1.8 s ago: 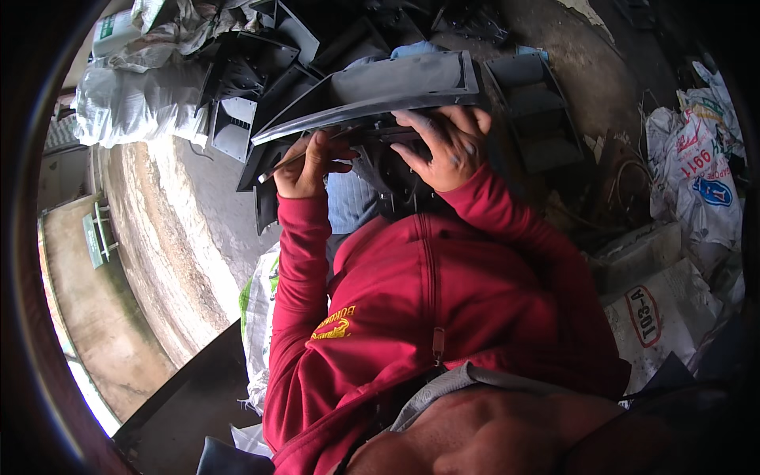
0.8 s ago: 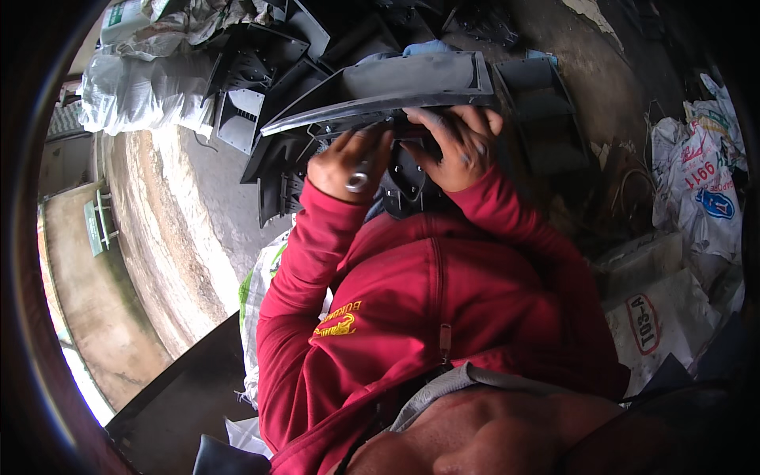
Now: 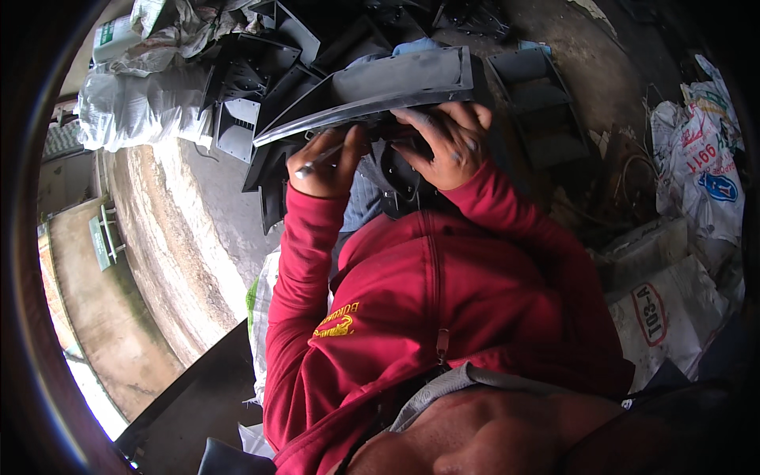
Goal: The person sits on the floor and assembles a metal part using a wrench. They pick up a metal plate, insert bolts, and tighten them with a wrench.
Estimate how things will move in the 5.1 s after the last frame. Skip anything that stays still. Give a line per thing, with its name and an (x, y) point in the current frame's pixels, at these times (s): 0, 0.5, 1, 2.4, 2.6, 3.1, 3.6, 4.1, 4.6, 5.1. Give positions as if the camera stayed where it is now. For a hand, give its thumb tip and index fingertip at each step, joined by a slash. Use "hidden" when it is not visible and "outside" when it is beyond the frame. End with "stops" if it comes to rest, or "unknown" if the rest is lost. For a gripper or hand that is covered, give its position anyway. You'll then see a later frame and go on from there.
silver combination wrench: (327, 154) (310, 147) (360, 166) (366, 168) (394, 154) (307, 168) (378, 158) (338, 177) (310, 160) (369, 173)
left hand: (359, 135)/(360, 131) (326, 130)/(346, 137) (375, 144)/(373, 134) (390, 151)/(391, 130) (397, 146)/(394, 142) (323, 137)/(343, 134) (382, 139)/(376, 127) (366, 142)/(358, 134) (317, 135)/(340, 138) (385, 144)/(385, 132)

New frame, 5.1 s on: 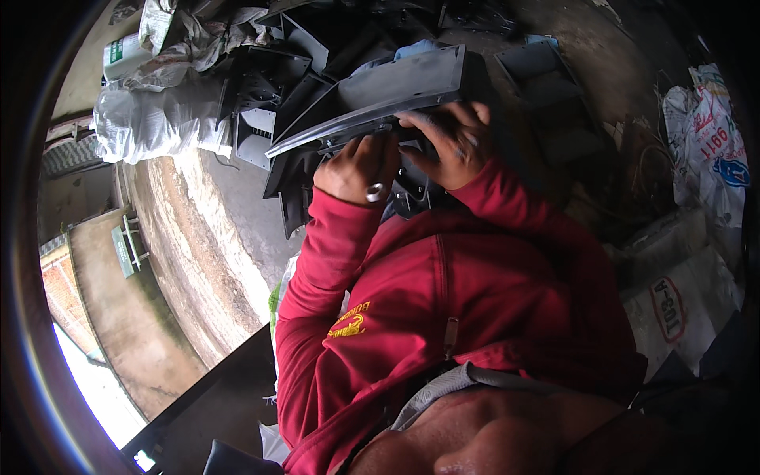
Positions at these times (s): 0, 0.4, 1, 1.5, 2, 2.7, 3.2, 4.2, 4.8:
black horn assembly with bolted throat: (386, 110) (390, 109) (388, 111) (388, 112) (384, 95) (374, 92) (372, 95) (377, 100) (378, 100)
silver combination wrench: (379, 173) (327, 164) (396, 157) (331, 176) (386, 130) (357, 138) (331, 149) (386, 146) (321, 147)
left hand: (393, 146)/(392, 134) (339, 135)/(359, 133) (397, 140)/(385, 133) (351, 142)/(364, 143) (396, 117)/(381, 114) (377, 116)/(369, 112) (349, 119)/(361, 125) (390, 121)/(385, 107) (343, 117)/(360, 128)
right hand: (411, 149)/(399, 111) (409, 151)/(399, 112) (413, 149)/(400, 111) (418, 143)/(405, 114) (410, 128)/(399, 97) (400, 122)/(385, 90) (401, 122)/(386, 93) (407, 130)/(395, 98) (403, 121)/(398, 100)

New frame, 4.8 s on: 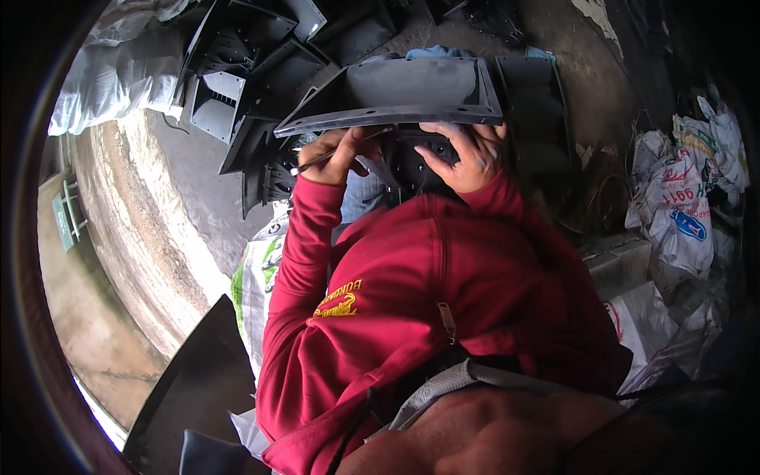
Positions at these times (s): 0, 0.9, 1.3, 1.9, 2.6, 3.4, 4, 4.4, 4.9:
black horn assembly with bolted throat: (401, 118) (402, 116) (404, 115) (394, 116) (393, 115) (402, 113) (402, 116) (406, 118) (403, 146)
silver combination wrench: (324, 158) (338, 160) (327, 159) (378, 142) (373, 155) (356, 153) (341, 148) (284, 188) (367, 115)
left hand: (359, 129)/(370, 140) (371, 129)/(373, 130) (362, 130)/(369, 133) (390, 128)/(380, 121) (393, 135)/(385, 130) (384, 131)/(383, 132) (371, 125)/(381, 136) (329, 141)/(335, 139) (362, 117)/(351, 103)
right hand: (423, 146)/(428, 126) (422, 148)/(428, 125) (425, 148)/(432, 124) (423, 146)/(429, 118) (428, 149)/(434, 120) (424, 148)/(431, 127) (426, 147)/(435, 126) (431, 147)/(435, 123) (492, 118)/(506, 90)

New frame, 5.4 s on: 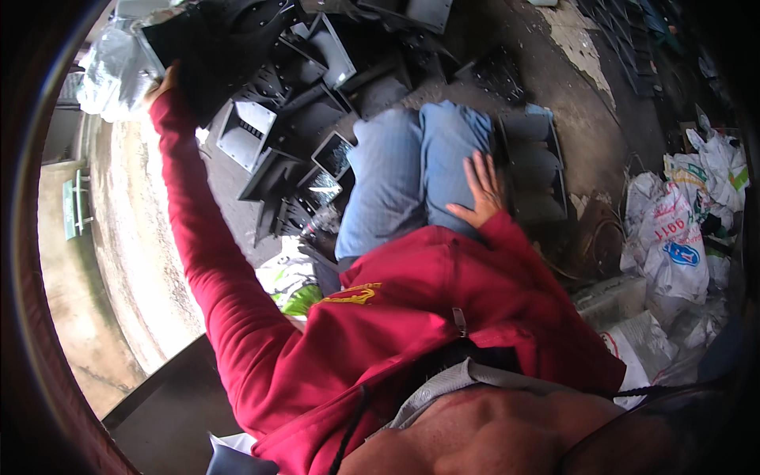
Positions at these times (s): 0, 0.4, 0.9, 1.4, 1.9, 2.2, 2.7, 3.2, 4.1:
black horn assembly with bolted throat: (214, 50) (229, 37) (274, 30) (317, 59) (309, 85) (316, 91) (316, 91) (316, 91) hidden
silver combination wrench: (321, 77) (290, 48) (266, 29) hidden hidden hidden hidden hidden (399, 136)
black rectangular horn flare: (531, 150) (531, 150) (531, 150) (531, 150) (531, 150) (531, 150) (538, 156) (528, 140) (549, 106)
left hand: (179, 62)/(181, 72) (221, 42)/(209, 53) (290, 20)/(263, 28) (272, 52)/(271, 64) (257, 107)/(274, 106) (256, 109)/(269, 112) (287, 189)/(277, 196) (307, 218)/(303, 217) (408, 63)/(434, 76)
right hand: (451, 208)/(468, 162) (460, 212)/(487, 165) (470, 192)/(481, 161) (475, 192)/(494, 162) (468, 195)/(487, 165) (491, 224)/(501, 211) (513, 189)/(517, 197) (518, 152)/(511, 161) (566, 166)/(579, 154)

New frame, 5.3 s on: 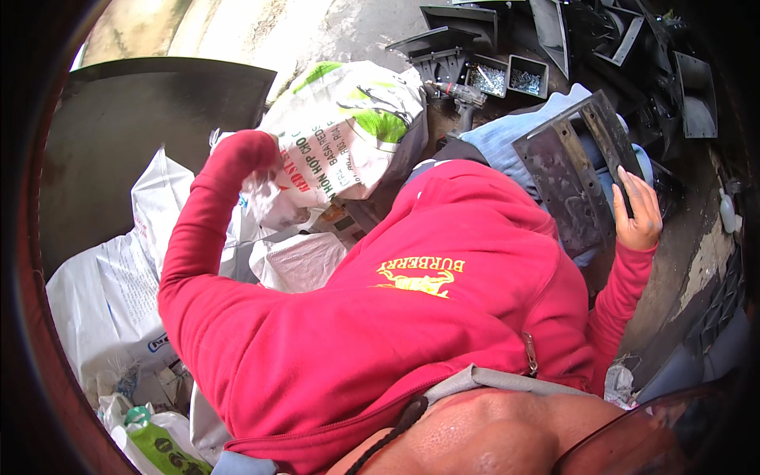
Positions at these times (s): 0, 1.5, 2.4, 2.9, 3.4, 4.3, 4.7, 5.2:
black rectangular horn flare: (579, 176) (584, 174) (585, 172) (577, 176) (568, 176) (573, 181) (575, 174) (558, 170)
black horn throat with round flange: hidden hidden (134, 63) (633, 183) (623, 167) (622, 172) (624, 171) (620, 178)
white woven sack with green print: (338, 137) (342, 131) (312, 101) stops
left hand: (273, 163)/(269, 170) (403, 137)/(397, 131) outside (622, 113)/(603, 104) (546, 134)/(597, 102) (555, 137)/(604, 112) (508, 56)/(499, 49) (529, 91)/(523, 91)
right hand: (620, 188)/(623, 171) (621, 208)/(629, 191) (610, 204)/(667, 181) (610, 218)/(647, 200) (600, 215)/(643, 189) (593, 236)/(638, 216) (597, 250)/(650, 221) (640, 282)/(654, 279)

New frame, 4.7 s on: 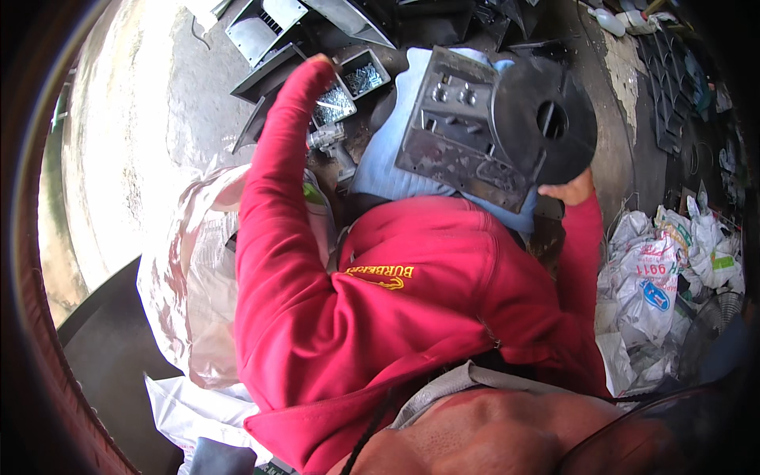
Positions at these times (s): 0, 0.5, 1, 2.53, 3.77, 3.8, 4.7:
silver combination wrench: hidden hidden hidden (475, 205) (456, 210) stops
handful of silver-blue bolts: hidden hidden hidden hidden (508, 217) (508, 217) (485, 202)
left hand: (338, 70)/(327, 69) (379, 80)/(375, 83) (388, 89)/(382, 84) (490, 239)/(507, 227) (320, 119)/(317, 118) (326, 117)/(323, 115) (334, 116)/(328, 114)
right hand: (537, 188)/(566, 124) (593, 174)/(602, 156) (604, 196)/(611, 173) (496, 192)/(478, 187) (511, 196)/(498, 187) (511, 193)/(494, 186) (485, 174)/(458, 171)

